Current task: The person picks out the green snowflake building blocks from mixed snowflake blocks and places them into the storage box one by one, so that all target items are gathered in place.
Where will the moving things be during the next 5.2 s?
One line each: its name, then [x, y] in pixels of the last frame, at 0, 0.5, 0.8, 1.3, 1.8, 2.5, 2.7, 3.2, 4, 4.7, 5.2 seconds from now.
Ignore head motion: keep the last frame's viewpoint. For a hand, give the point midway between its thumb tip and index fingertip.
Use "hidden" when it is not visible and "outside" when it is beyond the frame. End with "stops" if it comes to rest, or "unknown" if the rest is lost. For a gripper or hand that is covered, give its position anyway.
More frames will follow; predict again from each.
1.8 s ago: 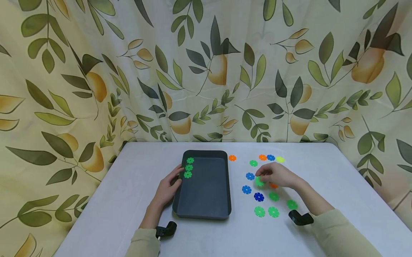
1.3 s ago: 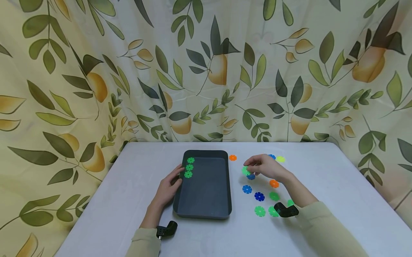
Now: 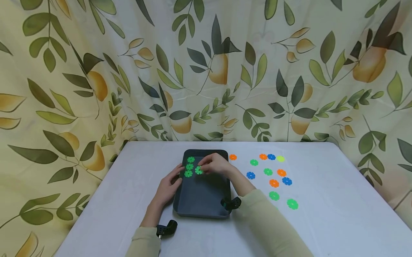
green snowflake block: [199, 170] [189, 179] stops
right hand: [207, 167] [197, 176] [197, 178] [199, 176] [198, 174] [213, 166] [219, 166] [235, 170] [261, 188] [264, 199] [263, 204]

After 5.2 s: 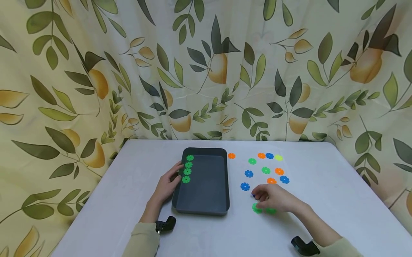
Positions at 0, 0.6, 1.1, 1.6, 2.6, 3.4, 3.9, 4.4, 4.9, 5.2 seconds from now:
green snowflake block: [257, 208] [257, 207] [256, 208] [253, 205] [220, 174] [189, 180] [186, 184] [185, 187] stops
right hand: [261, 201] [262, 207] [261, 208] [258, 202] [228, 170] [199, 177] [196, 181] [194, 184] [195, 183] [196, 179]

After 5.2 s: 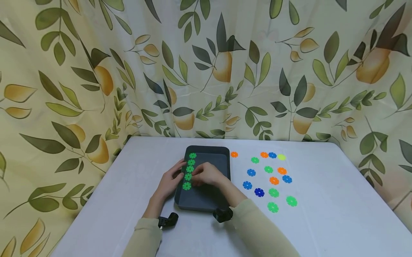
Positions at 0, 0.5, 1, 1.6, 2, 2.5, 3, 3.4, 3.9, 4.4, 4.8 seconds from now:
right hand: [199, 177] [218, 172] [243, 174] [266, 187] [275, 193] [277, 200] [278, 203] [277, 206] [276, 207] [276, 208] [275, 203]

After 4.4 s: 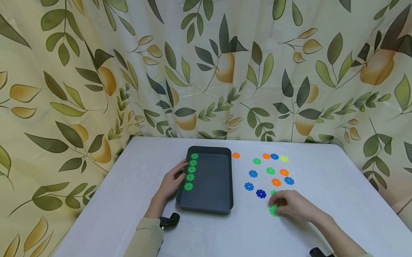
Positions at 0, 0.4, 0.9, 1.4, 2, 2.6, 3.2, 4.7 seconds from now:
green snowflake block: [274, 211] [272, 209] [255, 194] [241, 176] [219, 162] [205, 154] [204, 154] [202, 156]
right hand: [279, 210] [277, 205] [262, 189] [248, 174] [228, 159] [214, 152] [212, 153] [215, 148]

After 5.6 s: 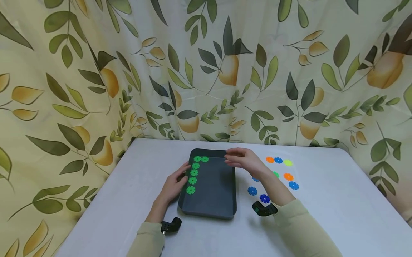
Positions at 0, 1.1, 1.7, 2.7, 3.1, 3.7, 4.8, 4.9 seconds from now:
green snowflake block: [280, 200] [280, 200] [280, 200] [280, 200] [279, 199] [280, 199] [241, 169] [237, 167]
right hand: [234, 154] [272, 176] [284, 187] [283, 197] [283, 200] [285, 194] [249, 166] [246, 164]

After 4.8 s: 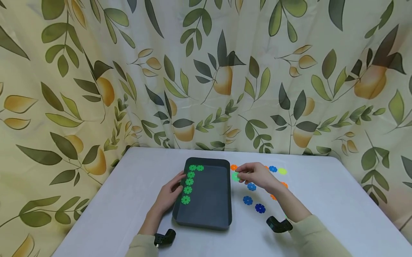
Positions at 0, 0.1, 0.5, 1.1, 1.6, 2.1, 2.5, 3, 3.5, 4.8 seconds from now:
green snowflake block: [236, 176] [232, 175] [221, 171] [207, 170] [201, 171] [199, 173] stops
right hand: [244, 173] [241, 172] [229, 169] [217, 167] [211, 168] [208, 171] [208, 171] [209, 171] [213, 167] [267, 181]

